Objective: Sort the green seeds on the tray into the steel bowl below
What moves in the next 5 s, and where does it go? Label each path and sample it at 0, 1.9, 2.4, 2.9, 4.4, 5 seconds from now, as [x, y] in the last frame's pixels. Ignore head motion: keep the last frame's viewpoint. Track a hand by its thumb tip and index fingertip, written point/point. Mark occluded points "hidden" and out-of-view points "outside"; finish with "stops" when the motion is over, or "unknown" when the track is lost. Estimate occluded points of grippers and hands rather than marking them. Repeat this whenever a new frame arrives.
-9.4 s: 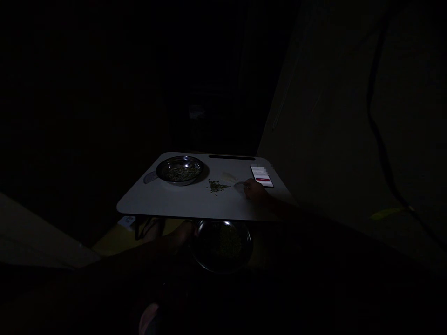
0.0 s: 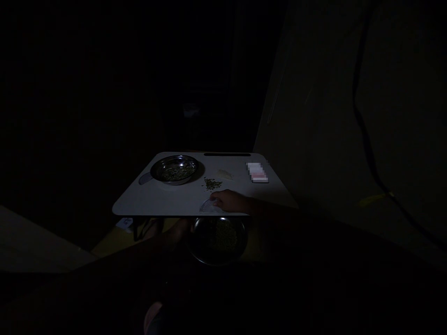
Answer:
clear plastic scraper: [208, 205] [224, 187] [221, 188] [219, 185] [203, 201] [199, 206]
right hand: [215, 204]/[210, 200] [227, 186]/[227, 182] [225, 188]/[224, 184] [224, 187]/[223, 184] [210, 200]/[207, 196] [206, 205]/[203, 200]

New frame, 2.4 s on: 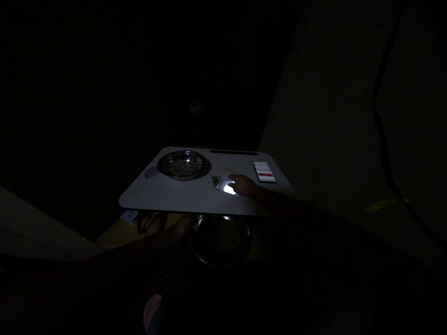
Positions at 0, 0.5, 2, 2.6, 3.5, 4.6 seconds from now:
clear plastic scraper: [226, 186] [224, 182] [207, 198] [203, 202] [205, 200] [227, 187]
right hand: [230, 185]/[229, 181] [229, 185]/[228, 182] [214, 198]/[211, 193] [210, 202]/[207, 197] [211, 200]/[209, 197] [229, 186]/[229, 183]

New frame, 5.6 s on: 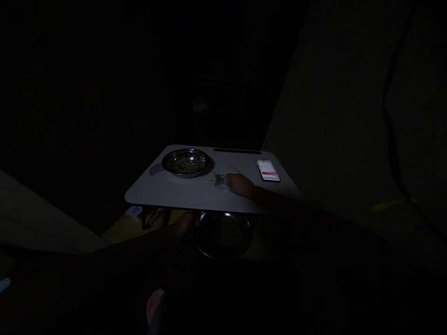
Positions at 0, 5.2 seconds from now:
clear plastic scraper: [223, 183] [231, 169]
right hand: [226, 184]/[227, 181] [235, 171]/[237, 170]

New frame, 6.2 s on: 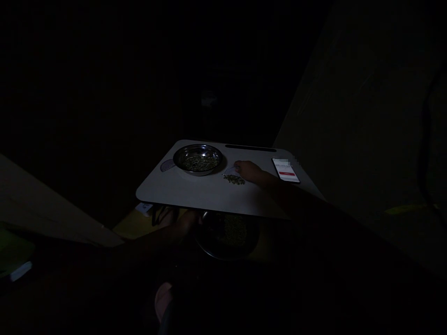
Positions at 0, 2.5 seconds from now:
clear plastic scraper: [236, 167] [253, 178]
left hand: [201, 220]/[202, 223] [212, 217]/[211, 221]
right hand: [237, 170]/[235, 168] [259, 178]/[258, 175]

